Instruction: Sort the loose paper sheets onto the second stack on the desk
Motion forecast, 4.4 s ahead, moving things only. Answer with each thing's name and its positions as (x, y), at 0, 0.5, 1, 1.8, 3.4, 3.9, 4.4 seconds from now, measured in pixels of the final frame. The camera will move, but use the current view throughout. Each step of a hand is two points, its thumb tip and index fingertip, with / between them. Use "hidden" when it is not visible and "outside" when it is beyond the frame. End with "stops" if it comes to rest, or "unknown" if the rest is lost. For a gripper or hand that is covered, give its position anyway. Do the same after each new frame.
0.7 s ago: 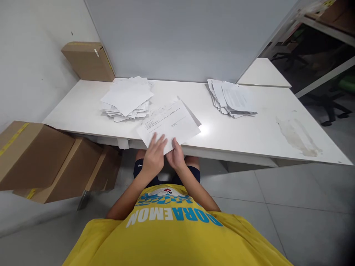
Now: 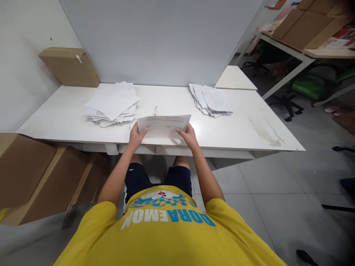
printed form sheet: (163, 126) (166, 131) (173, 132) (175, 133) (217, 110) (217, 102) (217, 102)
paper sheet with printed text: hidden hidden hidden hidden (114, 97) (112, 98) (132, 121)
left hand: (147, 127)/(144, 122) (148, 131)/(147, 129) (152, 120)/(155, 119) (153, 124)/(161, 120) (150, 119)/(154, 111) (120, 116)/(116, 110) (119, 133)/(124, 130)
right hand: (177, 128)/(178, 121) (179, 134)/(178, 132) (185, 135)/(184, 132) (187, 134)/(186, 131) (221, 119)/(224, 117) (223, 115)/(234, 119) (184, 143)/(185, 138)

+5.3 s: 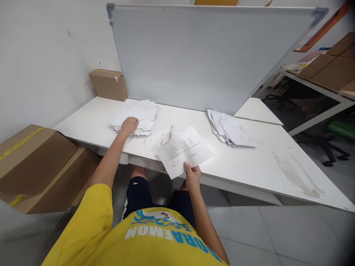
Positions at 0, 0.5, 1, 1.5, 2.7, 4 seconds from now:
paper sheet with printed text: (184, 151) (182, 161) hidden hidden hidden hidden
blank white paper sheet: (133, 115) (169, 140) (180, 160) (195, 164) (202, 155) (192, 151)
left hand: (138, 123)/(139, 124) (150, 128)/(153, 131) (164, 146)/(163, 150) (166, 162)/(170, 152) (182, 149)/(182, 144) (168, 141)/(178, 136)
right hand: (186, 162)/(186, 157) (182, 159)/(180, 154) (193, 164)/(186, 157) (200, 172)/(202, 165) (216, 157)/(215, 156) (205, 155)/(205, 155)

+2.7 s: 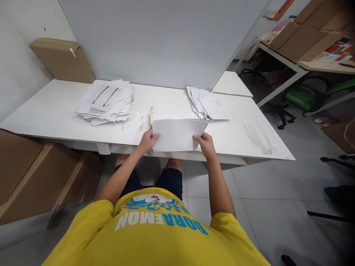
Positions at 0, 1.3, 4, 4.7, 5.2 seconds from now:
blank white paper sheet: (177, 134) (170, 132) (208, 101) stops
printed sheets with dark bars and portrait: (105, 97) (105, 97) (110, 96) (143, 135) (145, 142)
left hand: (160, 132)/(160, 126) (146, 126)/(156, 119) (115, 106)/(110, 106) (136, 152)/(141, 151) (132, 159)/(138, 155)
right hand: (193, 135)/(192, 134) (184, 134)/(184, 134) (208, 120)/(217, 119) (153, 132)/(142, 131) unknown

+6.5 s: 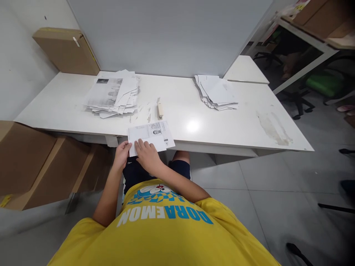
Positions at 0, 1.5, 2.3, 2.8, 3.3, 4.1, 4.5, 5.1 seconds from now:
printed sheets with dark bars and portrait: (151, 137) (178, 128) (176, 127) (199, 116) (214, 87) (218, 92) stops
paper sheet with picture and sketch: (104, 92) (104, 92) (104, 92) (104, 92) (104, 92) (104, 92) (101, 91) (146, 113)
left hand: (133, 143)/(132, 143) (157, 111)/(158, 104) (161, 112)/(164, 108) (159, 110)/(162, 108) (159, 109)/(162, 104) (116, 108)/(115, 100) (114, 109)/(106, 100) (144, 142)/(148, 134)
right hand: (137, 155)/(136, 142) (188, 125)/(188, 123) (186, 123)/(186, 121) (209, 111)/(210, 110) (230, 88)/(236, 94) (188, 106)/(188, 105) (176, 110)/(173, 110) (157, 124)/(150, 122)

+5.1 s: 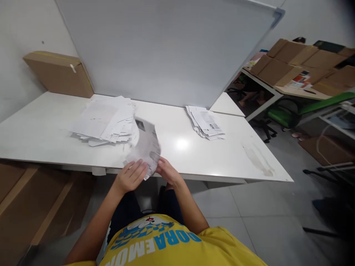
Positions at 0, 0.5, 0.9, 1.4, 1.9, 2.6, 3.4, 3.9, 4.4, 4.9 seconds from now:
paper sheet with picture and sketch: (145, 146) (151, 163) (171, 168) (176, 171) (176, 172) (162, 176) (185, 171) (115, 148) (102, 172) (76, 183)
paper sheet with printed text: (95, 118) (95, 118) (95, 118) (97, 118) (91, 133) (125, 158) (107, 156) (93, 169) hidden hidden
white paper sheet with faint text: hidden hidden hidden hidden hidden (137, 187) (139, 179) (138, 193) (138, 193) (137, 174)
left hand: (142, 179)/(147, 170) (135, 192)/(143, 186) (97, 140)/(96, 129) (96, 136)/(98, 135) (66, 137)/(69, 139) (99, 158)/(102, 159) (74, 169)/(82, 158) (73, 176)/(80, 166) (60, 186)/(82, 165) (56, 186)/(49, 178)
right hand: (158, 161)/(149, 156) (155, 174)/(153, 169) (177, 178)/(177, 171) (177, 180)/(176, 175) (176, 182)/(175, 176) (163, 187)/(162, 179) (184, 182)/(185, 174) (124, 171)/(117, 164) (122, 163)/(112, 159) (146, 189)/(136, 178)

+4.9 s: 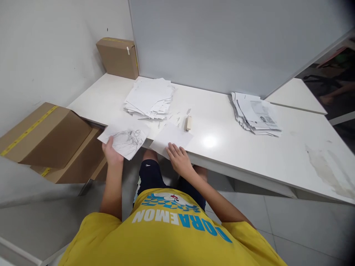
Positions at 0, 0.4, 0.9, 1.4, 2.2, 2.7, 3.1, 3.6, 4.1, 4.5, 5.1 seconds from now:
paper sheet with picture and sketch: (124, 137) (98, 144) (100, 150) (164, 136) (199, 146) (205, 144) (207, 145) (207, 140) stops
white paper sheet with faint text: (171, 140) (166, 143) (156, 88) (153, 91) stops
left hand: (114, 136)/(109, 130) (89, 146)/(77, 137) (86, 151)/(80, 141) (144, 132)/(143, 125) (183, 131)/(182, 120) (189, 120)/(191, 114) (189, 122)/(192, 116) (188, 122)/(191, 116) (190, 125)/(195, 121) stops
right hand: (173, 160)/(166, 149) (178, 156)/(165, 149) (162, 86)/(159, 86) unknown

